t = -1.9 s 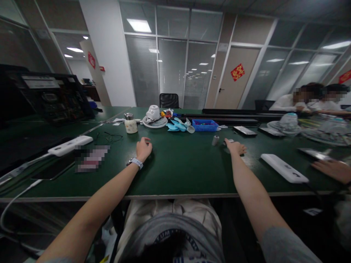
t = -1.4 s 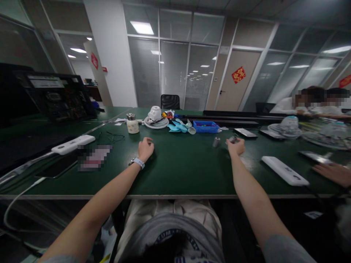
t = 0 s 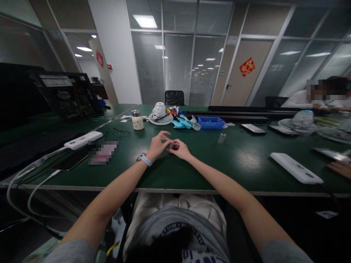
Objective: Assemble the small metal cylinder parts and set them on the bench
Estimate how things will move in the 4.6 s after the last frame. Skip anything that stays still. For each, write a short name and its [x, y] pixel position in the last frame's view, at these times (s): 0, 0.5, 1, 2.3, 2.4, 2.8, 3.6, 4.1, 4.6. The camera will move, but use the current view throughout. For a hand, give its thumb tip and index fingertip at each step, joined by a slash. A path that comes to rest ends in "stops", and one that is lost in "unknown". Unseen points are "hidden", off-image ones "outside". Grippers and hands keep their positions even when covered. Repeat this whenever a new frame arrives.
small metal cylinder: [173, 145] [174, 142] [181, 141] [189, 142] [188, 143] [189, 144] [231, 141] stops
tiny metal screw knob: hidden [172, 140] [166, 141] hidden hidden hidden [164, 145] [164, 145] [190, 136]
left hand: [173, 141]/[170, 135] [172, 139]/[170, 136] [166, 139]/[161, 133] [164, 139]/[164, 137] [164, 139]/[164, 137] [163, 139]/[163, 137] [160, 139]/[160, 136] [153, 138]/[156, 138] [155, 139]/[156, 139]
right hand: [167, 151]/[171, 144] [168, 151]/[172, 144] [170, 151]/[173, 144] [187, 139]/[186, 140] [186, 140]/[185, 141] [186, 140]/[185, 142] [225, 144]/[230, 138] [170, 149]/[172, 145] [190, 137]/[190, 137]

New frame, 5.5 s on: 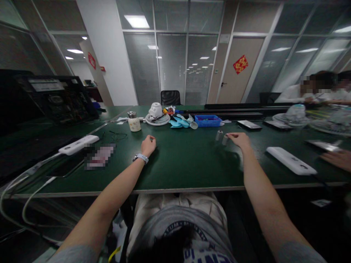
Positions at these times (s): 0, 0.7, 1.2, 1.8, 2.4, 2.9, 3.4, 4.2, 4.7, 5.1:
small metal cylinder: [219, 136] [219, 136] [215, 135] [174, 146] [172, 144] [174, 144] [183, 140] [182, 143] [181, 141] [179, 141]
tiny metal screw knob: [220, 131] [220, 131] [198, 136] [174, 141] [165, 139] [164, 144] hidden hidden hidden hidden
left hand: [154, 140]/[155, 140] [154, 140]/[155, 140] [157, 141]/[158, 140] [172, 141]/[172, 134] [166, 139]/[163, 134] [164, 143]/[162, 138] [157, 141]/[162, 142] [158, 142]/[163, 145] stops
right hand: [227, 135]/[228, 135] [228, 131]/[232, 128] [210, 137]/[214, 135] [171, 149]/[173, 146] [167, 148]/[169, 145] [171, 148]/[172, 144] [186, 137]/[182, 138] [183, 137]/[180, 140] [176, 145]/[180, 139] [175, 143]/[179, 138]

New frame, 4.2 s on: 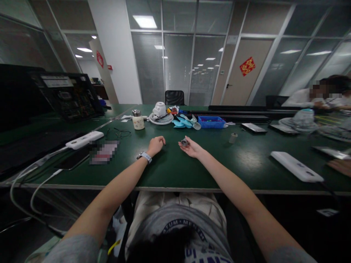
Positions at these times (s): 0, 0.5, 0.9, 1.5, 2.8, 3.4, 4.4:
small metal cylinder: [185, 142] [184, 141] [182, 140] [186, 141] [225, 135] stops
tiny metal screw knob: hidden hidden hidden hidden hidden [165, 143] [225, 131]
right hand: [185, 137]/[183, 140] [179, 145]/[182, 139] [178, 143]/[182, 138] [189, 137]/[182, 140] [220, 133]/[229, 130] [165, 141]/[167, 142] [227, 130]/[227, 132]

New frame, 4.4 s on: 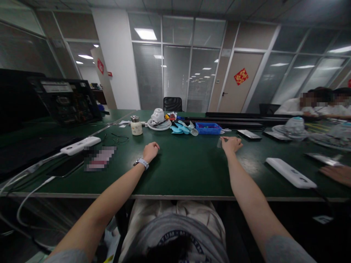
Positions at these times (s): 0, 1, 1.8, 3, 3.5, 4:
small metal cylinder: hidden [229, 145] [173, 150] [177, 150] [183, 150] [183, 151]
tiny metal screw knob: hidden hidden [173, 145] [162, 145] [163, 151] [163, 151]
left hand: [155, 148]/[159, 149] [156, 148]/[159, 149] [171, 145]/[172, 143] [158, 144]/[160, 140] [159, 146]/[162, 142] [161, 146]/[162, 142]
right hand: [223, 137]/[224, 138] [226, 144]/[232, 143] [168, 152]/[167, 151] [175, 147]/[178, 148] [185, 145]/[179, 147] [181, 146]/[179, 148]

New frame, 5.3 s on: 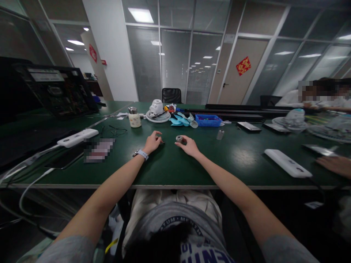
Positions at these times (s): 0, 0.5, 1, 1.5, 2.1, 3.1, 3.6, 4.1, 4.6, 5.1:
small metal cylinder: [179, 139] [181, 139] [182, 139] [183, 140] [188, 136] [221, 134] [224, 131] stops
tiny metal screw knob: [163, 142] [163, 142] [163, 142] [163, 142] [163, 142] [163, 142] [163, 142] [162, 144] [220, 129] [219, 129]
left hand: [161, 138]/[162, 135] [160, 138]/[162, 134] [161, 138]/[162, 135] [160, 139]/[162, 135] [159, 137]/[159, 132] [159, 136]/[161, 141] stops
right hand: [176, 144]/[177, 138] [179, 139]/[180, 136] [180, 136]/[180, 138] [182, 134]/[181, 137] [184, 138]/[187, 134] [214, 134]/[218, 133] [213, 129]/[224, 124] [161, 141]/[163, 142] [221, 129]/[222, 129] [220, 129]/[221, 129]

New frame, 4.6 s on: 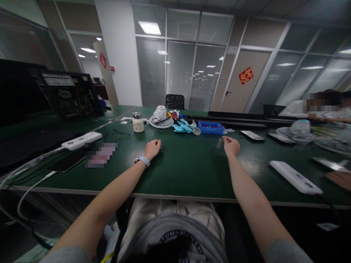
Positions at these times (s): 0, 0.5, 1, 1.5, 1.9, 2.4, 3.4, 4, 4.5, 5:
small metal cylinder: [228, 140] [228, 140] [228, 140] [229, 141] [230, 142] [222, 134] [175, 149] [176, 150] [183, 147] [185, 147]
tiny metal screw knob: [224, 137] [223, 138] hidden hidden hidden hidden [169, 141] [166, 149] stops
left hand: [161, 140]/[161, 147] [161, 141]/[161, 147] [161, 141]/[161, 147] [161, 141]/[161, 147] [161, 141]/[161, 148] [163, 140]/[163, 147] [169, 141]/[168, 141] [167, 148]/[165, 148] [160, 139]/[161, 142] [159, 140]/[160, 140]
right hand: [225, 137]/[226, 138] [223, 137]/[224, 138] [216, 141]/[228, 136] unknown

